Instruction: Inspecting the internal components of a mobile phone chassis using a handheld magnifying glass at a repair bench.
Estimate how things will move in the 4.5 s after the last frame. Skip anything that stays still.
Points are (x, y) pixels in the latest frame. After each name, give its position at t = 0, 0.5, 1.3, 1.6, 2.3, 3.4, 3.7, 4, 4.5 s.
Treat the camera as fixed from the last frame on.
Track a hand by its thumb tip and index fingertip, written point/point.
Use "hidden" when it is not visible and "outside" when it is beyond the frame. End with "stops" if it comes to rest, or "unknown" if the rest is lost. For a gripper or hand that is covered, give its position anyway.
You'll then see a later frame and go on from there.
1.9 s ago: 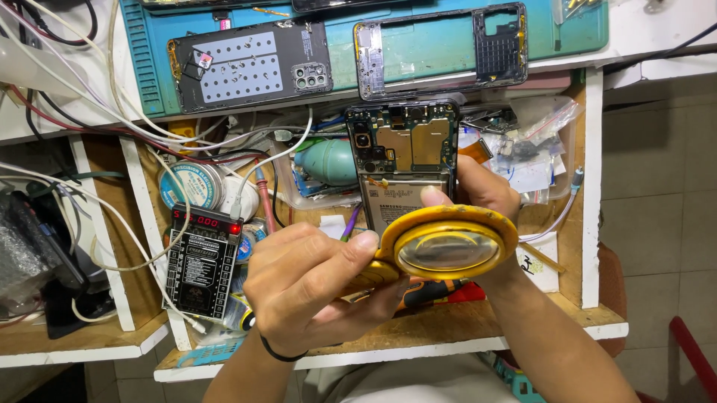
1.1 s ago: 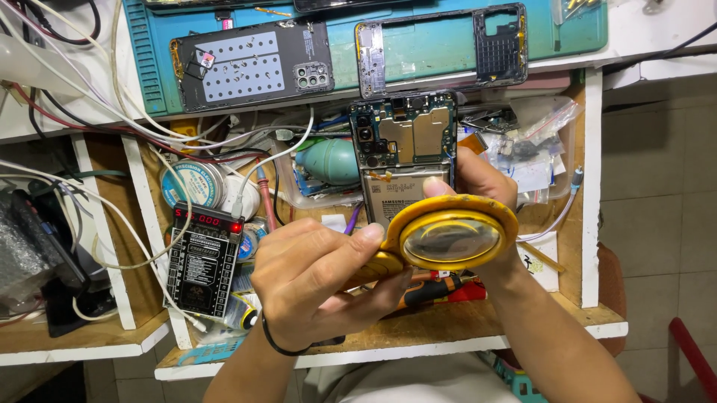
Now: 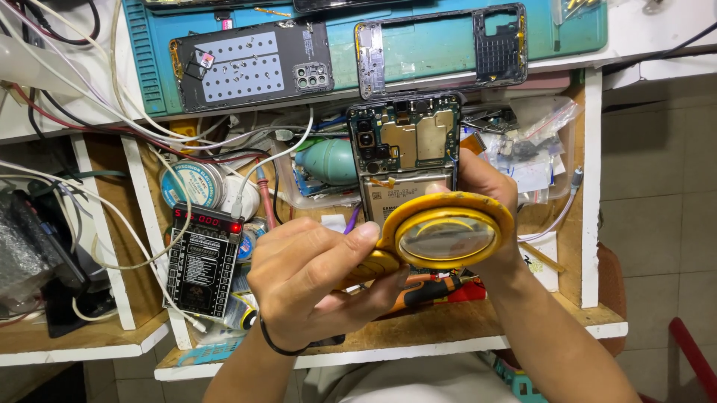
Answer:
yellow magnifying glass: (430, 237) (431, 238) (430, 238) (433, 234) (434, 236) (423, 220) stops
left hand: (406, 271)/(372, 234) (404, 270)/(370, 234) (406, 269)/(372, 234) (407, 268)/(376, 230) (407, 270)/(376, 232) (397, 252)/(373, 219) stops
right hand: (432, 182)/(438, 197) (434, 178)/(436, 190) (431, 177)/(434, 185) (435, 193)/(427, 180) (431, 171)/(435, 178) (446, 216)/(452, 195) (452, 218)/(449, 194) (454, 219)/(444, 192) (455, 221)/(439, 188)

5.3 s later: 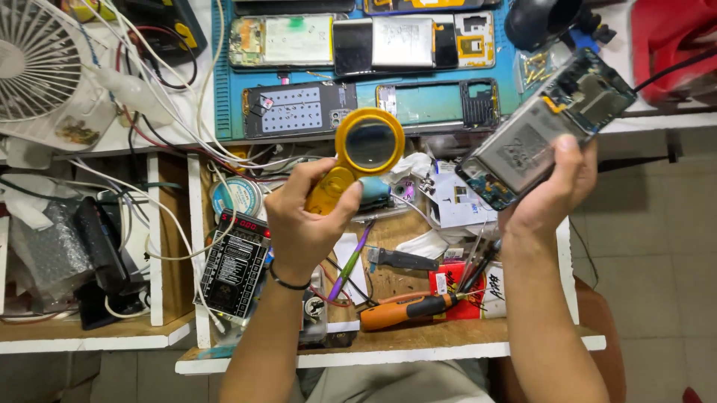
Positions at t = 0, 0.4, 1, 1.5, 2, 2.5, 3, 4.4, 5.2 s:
opened Samsung phone chassis: (543, 131) (524, 137) (444, 170) (419, 189) (379, 223) (381, 226) (380, 226) (458, 160) (486, 147)
yellow magnifying glass: (358, 156) (441, 255) (408, 275) (405, 274) (405, 274) (405, 274) (405, 274) (405, 274) (413, 258)
left hand: (356, 184)/(334, 164) (424, 259)/(421, 237) (400, 266)/(391, 249) (364, 187)/(347, 137) (381, 199)/(336, 132) (388, 203)/(334, 135) (390, 202)/(339, 134) (404, 213)/(406, 169) (390, 258)/(396, 249)
right hand: (564, 129)/(561, 122) (547, 135)/(542, 133) (462, 158)/(453, 147) (434, 176)/(426, 167) (395, 211)/(386, 202) (394, 213)/(381, 207) (397, 209)/(385, 206) (482, 152)/(473, 137) (512, 143)/(509, 123)

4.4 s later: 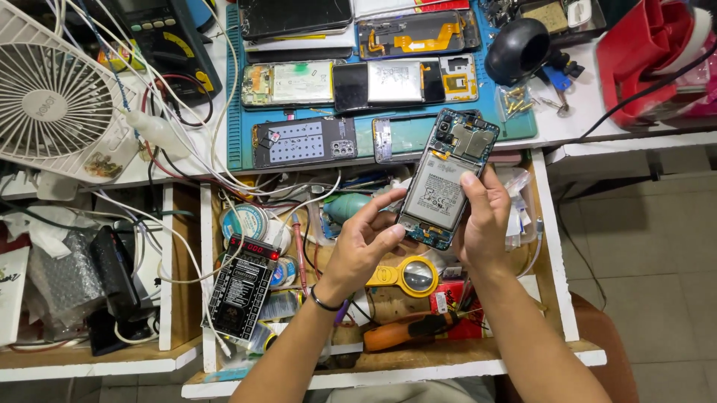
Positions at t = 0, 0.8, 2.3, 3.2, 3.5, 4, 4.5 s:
opened Samsung phone chassis: (446, 179) (471, 167) (469, 160) stops
yellow magnifying glass: (407, 276) (412, 275) (449, 245) (452, 250) (453, 251) (457, 260) (457, 260)
left hand: (399, 230)/(400, 189) (390, 276)/(395, 267) (431, 267)/(425, 233) (431, 263)/(425, 236) (432, 264)/(426, 236) (433, 272)/(426, 242) (433, 272)/(427, 241)
right hand: (467, 171)/(458, 158) (493, 163)/(490, 145) (483, 169)/(475, 149) (488, 172)/(490, 143) stops

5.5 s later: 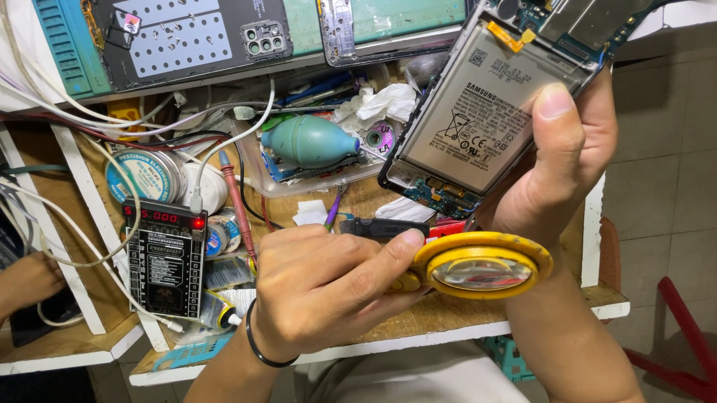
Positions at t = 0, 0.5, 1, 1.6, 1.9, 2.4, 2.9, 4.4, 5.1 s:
opened Samsung phone chassis: (512, 74) (513, 74) (512, 75) (509, 76) (502, 76) (464, 99) (443, 114) (468, 109) (438, 96)
yellow magnifying glass: (466, 269) (466, 271) (466, 272) (462, 272) (374, 280) (442, 304) (413, 252) (308, 178) (301, 163)
left hand: (426, 281)/(416, 242) (425, 283)/(415, 243) (425, 287)/(413, 244) (424, 288)/(408, 246) (400, 290)/(362, 251) (433, 262)/(454, 243) (424, 251)/(431, 227) (357, 192)/(326, 188) (361, 181)/(329, 171)
right hand: (551, 98)/(548, 38) (551, 98)/(547, 38) (550, 96)/(547, 36) (543, 96)/(546, 28) (529, 96)/(522, 42) (495, 110)/(484, 70) (472, 130)/(460, 96) (502, 101)/(478, 70) (510, 103)/(479, 67)

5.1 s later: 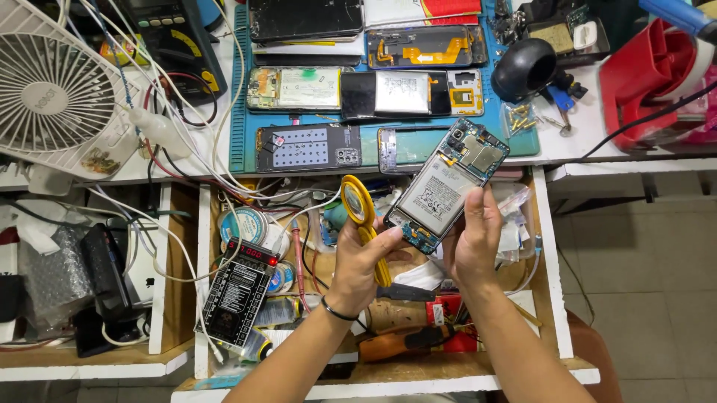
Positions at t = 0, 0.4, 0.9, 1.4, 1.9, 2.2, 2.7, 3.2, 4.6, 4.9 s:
opened Samsung phone chassis: (447, 187) (423, 186) (401, 266) (399, 259) (405, 217) (401, 220) (409, 228) (417, 223) (414, 256) (409, 259)
yellow magnifying glass: (363, 218) (327, 199) (316, 205) (303, 183) (341, 191) (338, 192) (348, 198) (318, 186) (349, 198) (348, 197)
left hand: (399, 233)/(379, 226) (362, 212)/(342, 204) (341, 236)/(327, 214) (336, 195)/(327, 185) (375, 209)/(357, 201) (371, 211)/(353, 204) (381, 220)/(362, 209) (343, 201)/(328, 193) (379, 217)/(356, 205) (376, 222)/(354, 202)
right hand: (485, 192)/(469, 175) (525, 184)/(451, 180) (454, 204)/(387, 240) (405, 224)/(370, 256) (433, 196)/(403, 206) (431, 198)/(393, 215) (429, 199)/(394, 216) (428, 200)/(403, 217) (408, 219)/(403, 229) (402, 218)/(394, 228)

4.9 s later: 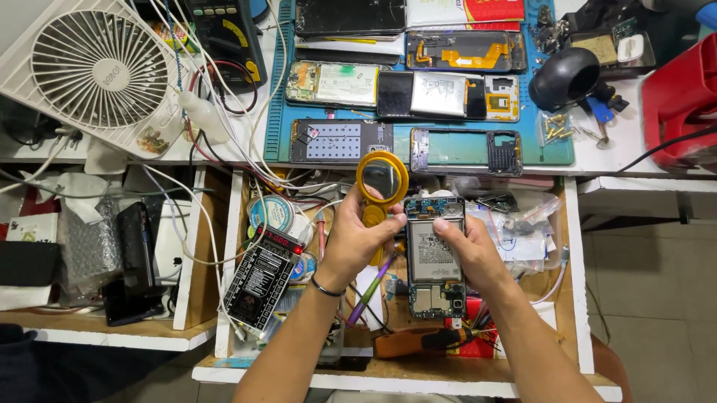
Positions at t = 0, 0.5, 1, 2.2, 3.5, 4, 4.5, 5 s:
opened Samsung phone chassis: (436, 257) (431, 259) (433, 259) (434, 255) (447, 239) (463, 231) (454, 233) (449, 233)
yellow magnifying glass: (380, 191) (379, 192) (378, 192) (395, 216) (374, 195) (384, 206) (389, 211) (392, 211)
left hand: (406, 219)/(385, 198) (401, 220)/(384, 199) (404, 216)/(386, 199) (396, 223)/(385, 218) (399, 214)/(385, 209) (409, 229)/(407, 227) (419, 228)/(412, 220) (422, 233)/(407, 221)
right hand: (432, 217)/(422, 227) (435, 226)/(423, 237) (437, 224)/(427, 232) (438, 221)/(428, 234) (465, 203)/(447, 205) (488, 198)/(460, 180) (477, 199)/(450, 184) (471, 199)/(443, 186)

